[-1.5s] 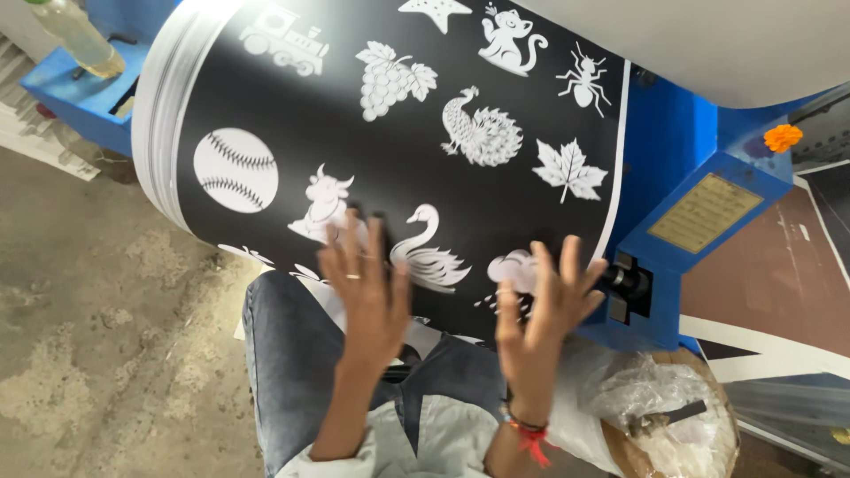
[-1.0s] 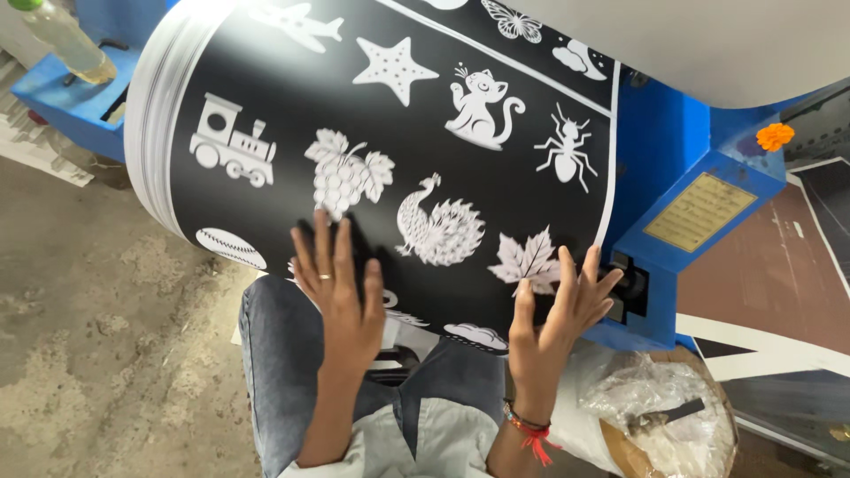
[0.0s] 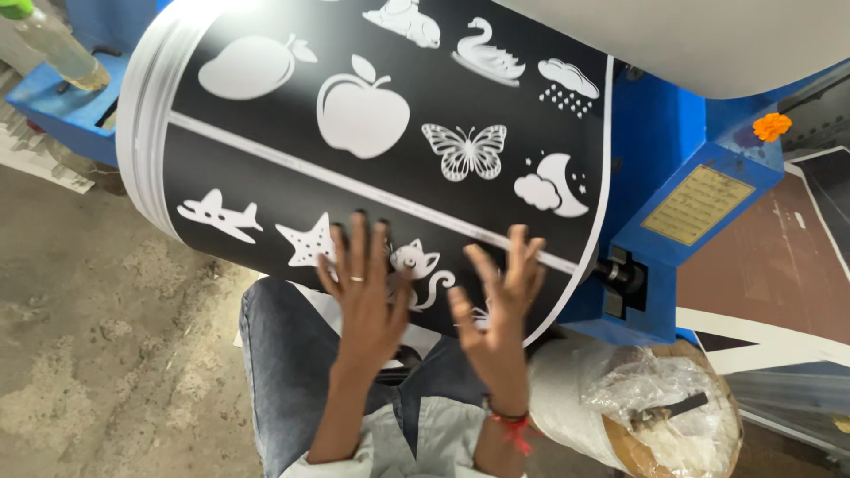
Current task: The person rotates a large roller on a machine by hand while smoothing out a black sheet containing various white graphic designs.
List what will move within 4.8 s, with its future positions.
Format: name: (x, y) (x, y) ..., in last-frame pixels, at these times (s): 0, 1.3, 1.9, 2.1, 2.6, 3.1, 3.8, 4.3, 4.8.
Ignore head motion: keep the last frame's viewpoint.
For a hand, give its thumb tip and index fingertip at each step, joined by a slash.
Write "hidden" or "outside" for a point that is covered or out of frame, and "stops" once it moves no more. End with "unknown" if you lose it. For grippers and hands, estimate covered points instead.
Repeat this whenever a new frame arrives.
left hand: (404, 272)/(376, 225) (371, 260)/(338, 219) (371, 260)/(339, 220) (366, 260)/(335, 220) (370, 261)/(341, 219) (424, 281)/(403, 232) (405, 276)/(383, 228) (440, 292)/(416, 236) (411, 274)/(380, 227)
right hand: (457, 291)/(472, 249) (508, 288)/(521, 255) (472, 291)/(482, 259) (496, 291)/(505, 260) (499, 288)/(514, 255) (466, 290)/(491, 244) (462, 288)/(486, 242) (466, 293)/(487, 245) (511, 285)/(536, 242)

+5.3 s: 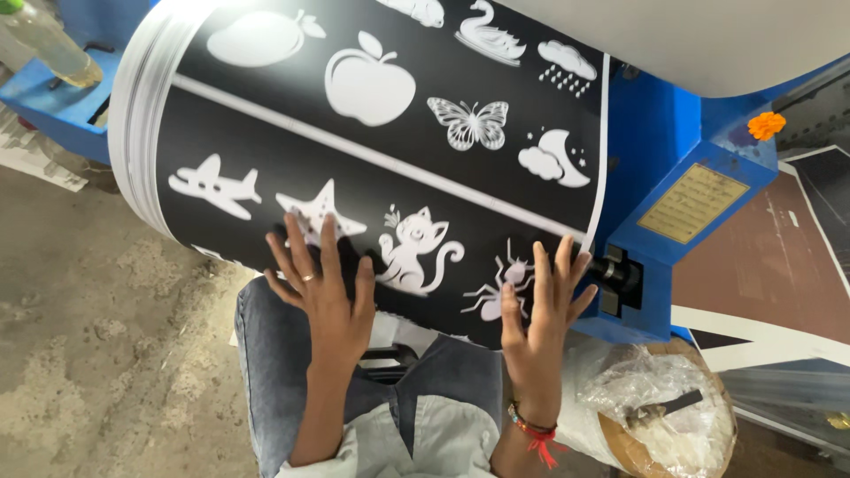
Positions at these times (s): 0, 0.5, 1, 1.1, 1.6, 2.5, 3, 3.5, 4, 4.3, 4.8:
roll of black sheet with white designs: (364, 177) (368, 174) (377, 179) (372, 167) (366, 164) (369, 174) (368, 163) (350, 200) (348, 177) (356, 163) (353, 176)
left hand: (376, 263)/(341, 218) (391, 265)/(359, 218) (371, 158)/(357, 105) (326, 125)/(306, 72) (441, 174)/(436, 94) (391, 196)/(395, 126) (451, 188)/(444, 123) (282, 180)/(245, 146) (318, 180)/(289, 143) (358, 180)/(347, 141) (299, 174)/(284, 134)
right hand: (503, 289)/(534, 244) (486, 290)/(507, 245) (487, 228)/(489, 177) (523, 216)/(527, 167) (426, 212)/(447, 129) (492, 188)/(506, 127) (451, 177)/(469, 125) (549, 218)/(553, 193) (530, 211)/(545, 184) (446, 205)/(458, 162) (521, 232)/(531, 199)

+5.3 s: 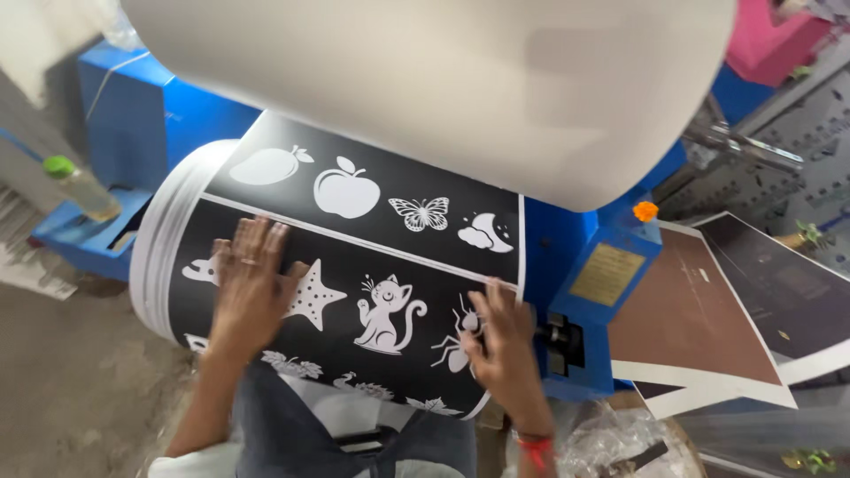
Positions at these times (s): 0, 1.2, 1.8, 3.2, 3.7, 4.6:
left hand: (299, 266)/(279, 224) (256, 294)/(230, 251) (299, 278)/(286, 236) (279, 284)/(238, 234) (318, 316)/(289, 257) (260, 300)/(225, 258)
right hand: (460, 331)/(474, 287) (456, 335)/(475, 294) (455, 306)/(467, 270) (489, 305)/(504, 271) (429, 334)/(444, 284) (476, 315)/(493, 275)

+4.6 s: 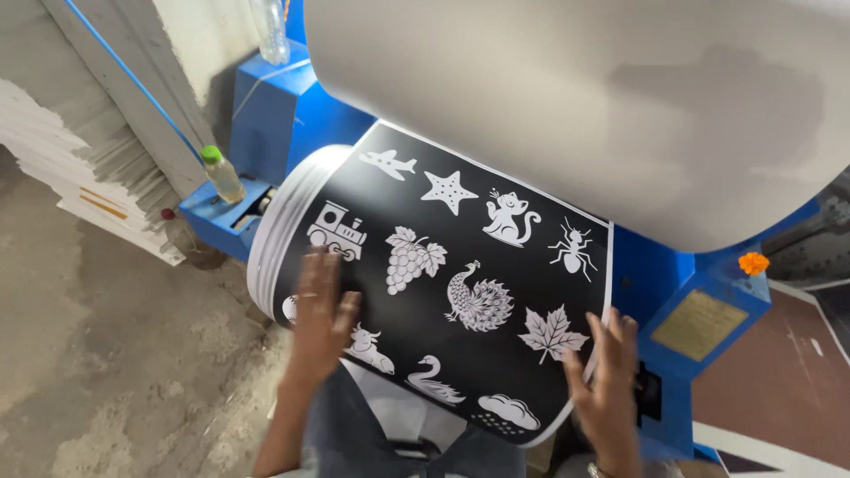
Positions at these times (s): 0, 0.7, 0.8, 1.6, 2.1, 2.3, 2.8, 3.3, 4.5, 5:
left hand: (358, 298)/(337, 255) (423, 329)/(407, 280) (459, 355)/(458, 302) (471, 386)/(474, 334) (455, 368)/(446, 315) (396, 334)/(388, 289) (460, 363)/(450, 309) (485, 376)/(471, 313) (490, 383)/(487, 327) (469, 358)/(470, 305)
right hand: (559, 352)/(583, 315) (525, 361)/(535, 328) (480, 361)/(488, 323) (518, 360)/(524, 327) (499, 348)/(503, 321) (502, 361)/(519, 323) (478, 372)/(486, 330) (493, 368)/(505, 329) (496, 366)/(512, 324) (509, 355)/(525, 318)

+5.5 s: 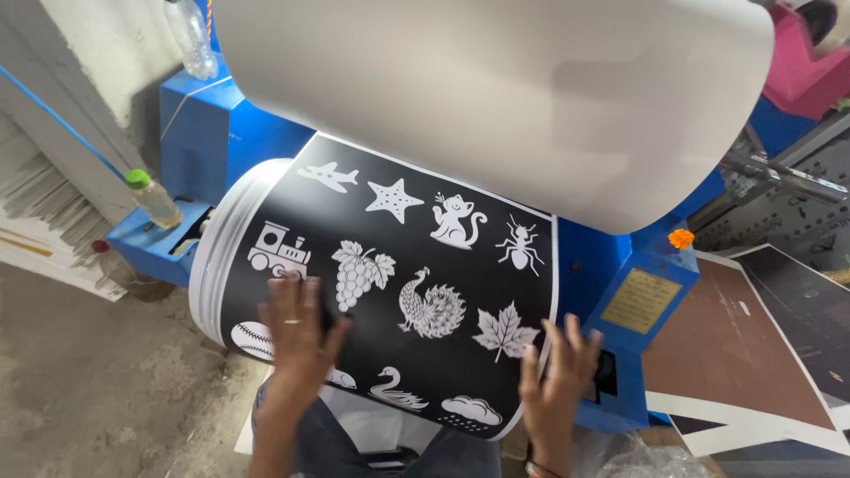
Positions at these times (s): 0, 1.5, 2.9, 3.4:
left hand: (351, 322)/(315, 280) (426, 348)/(422, 303) (275, 196)/(250, 178) (255, 178)/(241, 176)
right hand: (525, 350)/(541, 324) (424, 369)/(428, 330) (524, 319)/(535, 310) (542, 329)/(532, 325)

